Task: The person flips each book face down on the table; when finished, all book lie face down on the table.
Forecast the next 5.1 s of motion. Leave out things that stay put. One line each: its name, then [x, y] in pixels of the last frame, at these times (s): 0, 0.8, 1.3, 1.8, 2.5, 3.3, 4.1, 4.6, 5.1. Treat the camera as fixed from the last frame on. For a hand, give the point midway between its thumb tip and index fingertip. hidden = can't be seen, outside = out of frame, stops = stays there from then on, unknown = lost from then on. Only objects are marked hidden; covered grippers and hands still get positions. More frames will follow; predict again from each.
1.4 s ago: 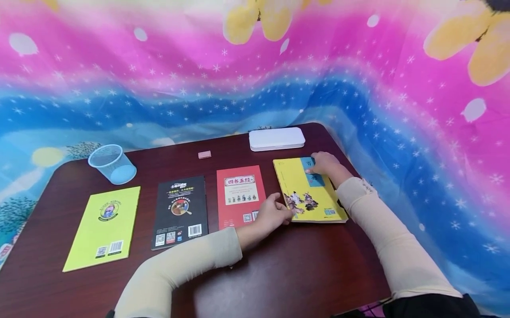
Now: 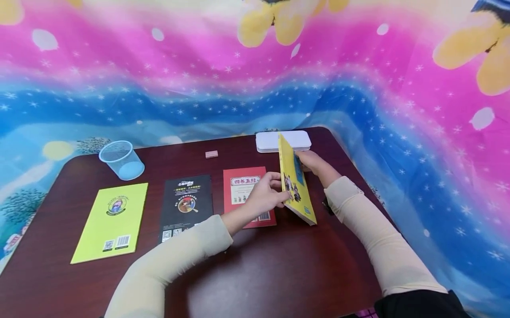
yellow book with blue title strip: [296, 180] [289, 178] [294, 175] [298, 173] [307, 174] [310, 181] [310, 190] stops
left hand: [291, 186] [291, 180] [302, 176] [306, 190] [303, 199] [309, 206] [307, 214] stops
right hand: [296, 156] [283, 135] [291, 128] [301, 129] [316, 130] [319, 147] [325, 171] [325, 164] [323, 169]

